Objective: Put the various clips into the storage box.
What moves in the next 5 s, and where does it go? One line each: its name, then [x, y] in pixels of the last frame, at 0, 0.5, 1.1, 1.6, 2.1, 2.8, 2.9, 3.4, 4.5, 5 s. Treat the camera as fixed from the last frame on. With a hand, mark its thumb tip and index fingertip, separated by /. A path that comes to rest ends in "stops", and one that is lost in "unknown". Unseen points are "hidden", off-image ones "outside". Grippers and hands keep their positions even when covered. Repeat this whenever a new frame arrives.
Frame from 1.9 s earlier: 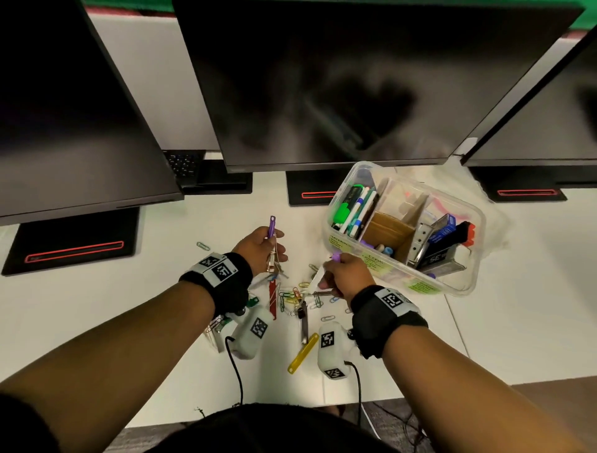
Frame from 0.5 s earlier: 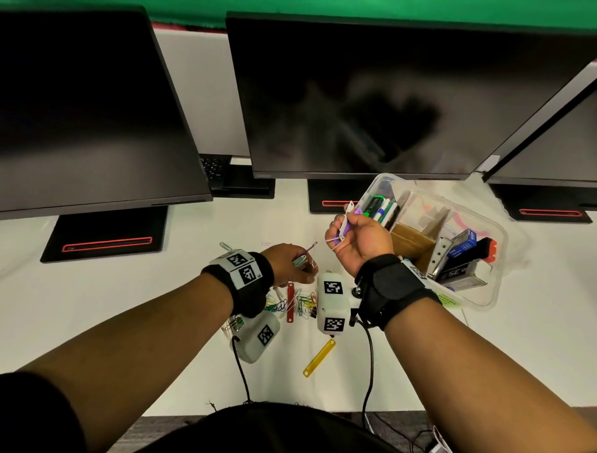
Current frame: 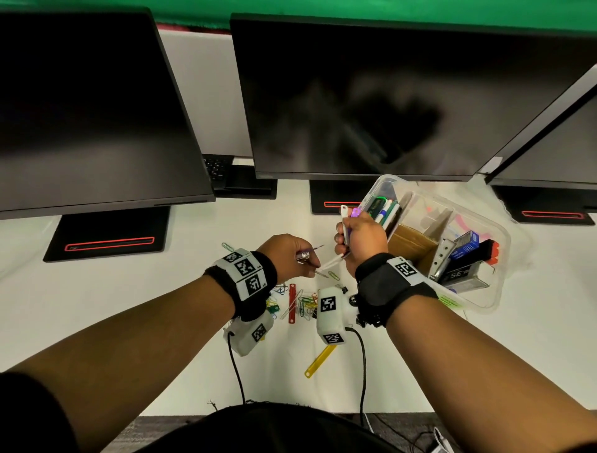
bunch of purple and metal fastener strips: [306, 254] [308, 257] [297, 240] [307, 237] [314, 230] [279, 211] [277, 209] [282, 221] [297, 236] [302, 240]
bunch of white and purple fastener strips: [348, 219] [334, 209] [362, 212] [475, 165] hidden hidden hidden hidden hidden hidden
left hand: [312, 273]/[317, 265] [312, 270]/[309, 257] [307, 251]/[303, 244] [314, 245]/[313, 245] [320, 237]/[322, 238] [293, 217]/[301, 217] [291, 214]/[298, 214] [296, 226]/[301, 226] [307, 251]/[312, 245] [305, 256]/[316, 249]
right hand: [345, 224]/[347, 212] [329, 211]/[327, 216] [353, 218]/[348, 209] [458, 161]/[459, 166] [399, 199]/[396, 193] [313, 248]/[314, 246] [304, 259]/[308, 251] [296, 261]/[300, 269] [306, 268]/[313, 259] [314, 266]/[308, 256]

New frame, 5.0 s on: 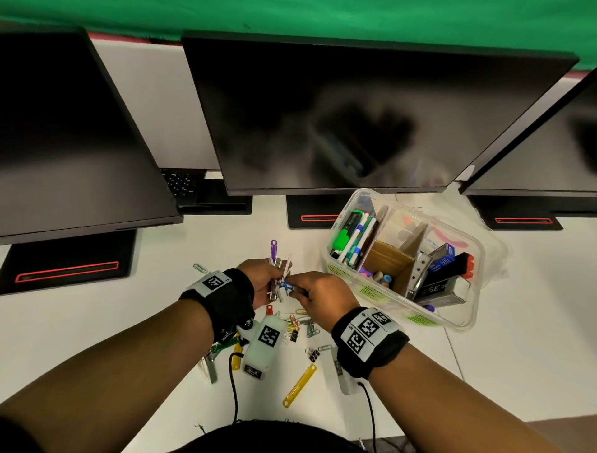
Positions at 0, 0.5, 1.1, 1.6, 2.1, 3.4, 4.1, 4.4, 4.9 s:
bunch of purple and metal fastener strips: [276, 262] [266, 257] [264, 257] [263, 262] [313, 233] hidden hidden hidden hidden
red fastener strip: [270, 311] [270, 311] [270, 311] [270, 311] [270, 311] [270, 311] [272, 333] [275, 325] [275, 324]
bunch of green, yellow and metal fastener strips: [224, 348] [224, 348] [224, 348] [224, 348] [224, 348] [224, 348] [230, 346] [235, 330] [237, 324]
small metal fastener prong: hidden hidden [270, 313] [299, 285] [351, 271] hidden hidden hidden hidden
left hand: [280, 278]/[291, 271] [277, 264]/[277, 269] [271, 262]/[270, 271] [268, 265]/[268, 271] [325, 230]/[329, 242] [321, 219]/[325, 220] [246, 346]/[229, 323] [230, 324]/[229, 320] [235, 321]/[234, 317]
right hand: [289, 289]/[282, 278] [286, 296]/[286, 285] [275, 315]/[277, 313] [297, 290]/[292, 295] [339, 248]/[330, 252] [334, 232]/[334, 234] [273, 327]/[266, 318] [289, 323]/[285, 317] [280, 319]/[281, 311]

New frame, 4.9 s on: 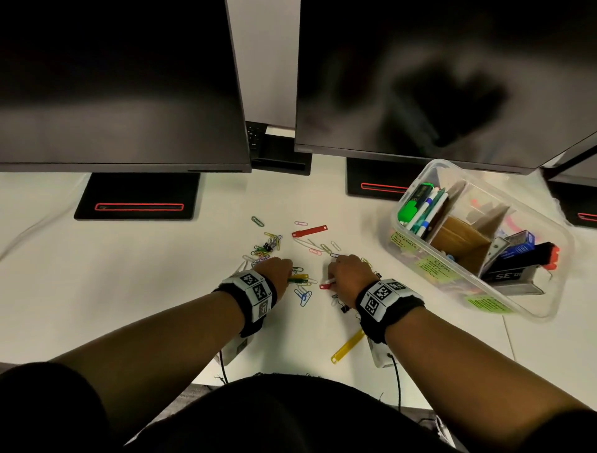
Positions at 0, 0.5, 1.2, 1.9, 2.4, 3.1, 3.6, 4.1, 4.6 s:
yellow fastener strip: [348, 346] [348, 346] [348, 346] [348, 346] [331, 319] [311, 260] [299, 224] [363, 218] [454, 211]
red fastener strip: [326, 286] [345, 250] [357, 246] hidden hidden [299, 240] [298, 232] [328, 214] [453, 208]
red fastener strip: [310, 231] [310, 231] [310, 231] [310, 231] [310, 231] [299, 233] [301, 229] [327, 235] [473, 184]
bunch of green, yellow and metal fastener strips: [298, 277] [293, 254] [293, 243] [263, 224] [266, 231] [245, 253] [252, 265] [275, 289] [357, 190]
left hand: [290, 276]/[287, 272] [289, 273]/[299, 253] [290, 262]/[302, 244] [267, 241]/[263, 239] [266, 250]/[260, 245] [243, 265]/[233, 265] [252, 280]/[259, 275] [284, 296]/[271, 292] [359, 197]/[358, 210]
right hand: [331, 282]/[332, 275] [346, 243]/[351, 243] [354, 239]/[354, 236] [334, 317]/[332, 315] [336, 312]/[332, 308] [300, 245]/[306, 240] [301, 236]/[301, 226] [320, 216]/[331, 226] [443, 191]/[432, 191]

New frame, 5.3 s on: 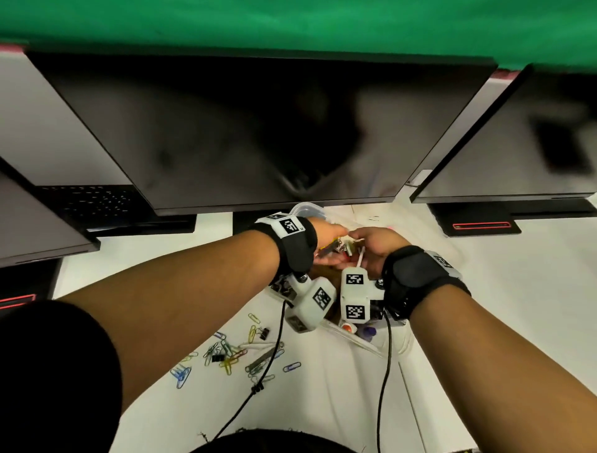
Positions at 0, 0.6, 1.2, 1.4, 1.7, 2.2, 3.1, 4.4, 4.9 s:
long silver fastener strip: [265, 357] [265, 357] [265, 357] [265, 357] [265, 357] [276, 329] [299, 268] hidden hidden
pile of colored paper clips and binder clips: [225, 353] [225, 353] [225, 353] [225, 353] [225, 353] [225, 353] [225, 353] [225, 353] [183, 350]
left hand: [349, 232]/[349, 237] [279, 248]/[276, 251] [187, 344]/[197, 338] [201, 349]/[208, 350] [263, 348]/[264, 335] [262, 340]/[267, 335] [285, 264]/[293, 263] [121, 396]/[120, 341] [157, 369]/[148, 347]
right hand: [349, 239]/[338, 243] [283, 256]/[282, 260] [261, 340]/[259, 335] [260, 332]/[261, 333] [291, 331]/[287, 325] [296, 338]/[290, 329] [309, 274]/[297, 263] [244, 408]/[269, 322] [207, 378]/[230, 317]

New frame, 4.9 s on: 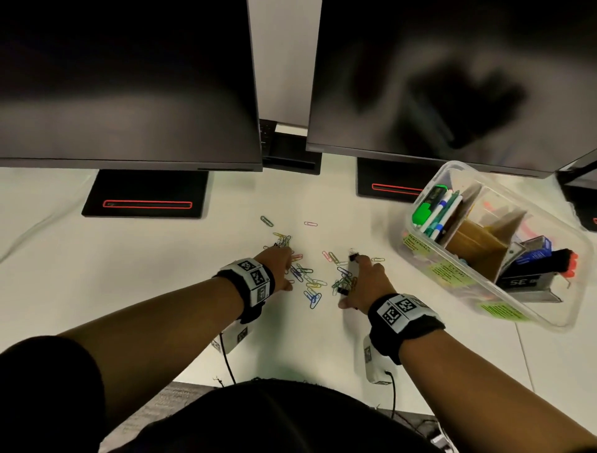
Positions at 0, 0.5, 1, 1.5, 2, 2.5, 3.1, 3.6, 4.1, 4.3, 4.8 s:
pile of colored paper clips and binder clips: [314, 277] [311, 270] [305, 275] [305, 279] [311, 276] [317, 271] [377, 204] [497, 199] [328, 288] stops
left hand: [293, 288]/[287, 267] [284, 241]/[272, 213] [285, 256]/[286, 235] [286, 287]/[283, 246] [302, 284]/[304, 265] [310, 257]/[304, 253] [391, 203]/[390, 199] [527, 194]/[522, 188] [462, 192]/[470, 187] [398, 205]/[398, 201] [289, 307]/[285, 252]
right hand: [338, 306]/[356, 259] [340, 268]/[346, 253] [309, 243]/[306, 222] [322, 276]/[325, 244] [315, 287]/[315, 268] [340, 267]/[343, 259] [406, 218]/[419, 210] [527, 208]/[543, 204] [479, 194]/[482, 191] [415, 212]/[409, 213] [385, 334]/[390, 279]

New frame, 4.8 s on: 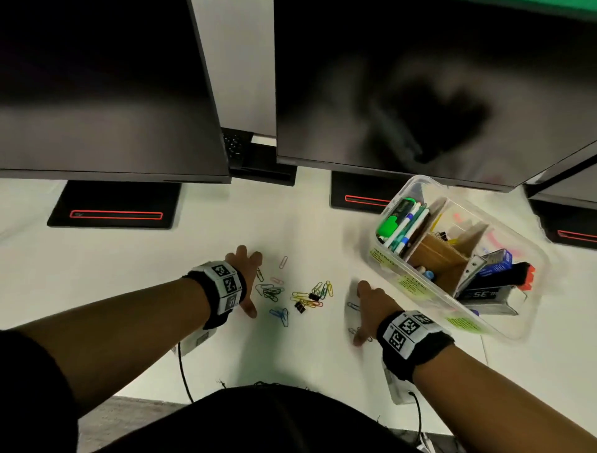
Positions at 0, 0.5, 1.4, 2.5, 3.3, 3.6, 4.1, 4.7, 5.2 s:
pile of colored paper clips and binder clips: [296, 297] [304, 293] [301, 297] [309, 289] [333, 252] [428, 207] [443, 234] stops
left hand: [257, 320]/[255, 263] [299, 310]/[294, 273] [287, 295]/[280, 277] [298, 285]/[303, 282] [325, 232]/[328, 229] [414, 198]/[421, 197] [465, 206]/[472, 197] [338, 216]/[345, 218] [298, 304]/[302, 267]
right hand: [352, 346]/[360, 290] [312, 303]/[315, 284] [306, 287]/[292, 264] [311, 290]/[311, 290] [342, 270]/[342, 269] [435, 220]/[440, 218] [462, 218]/[469, 211] [350, 228]/[346, 229] [313, 319]/[314, 274]

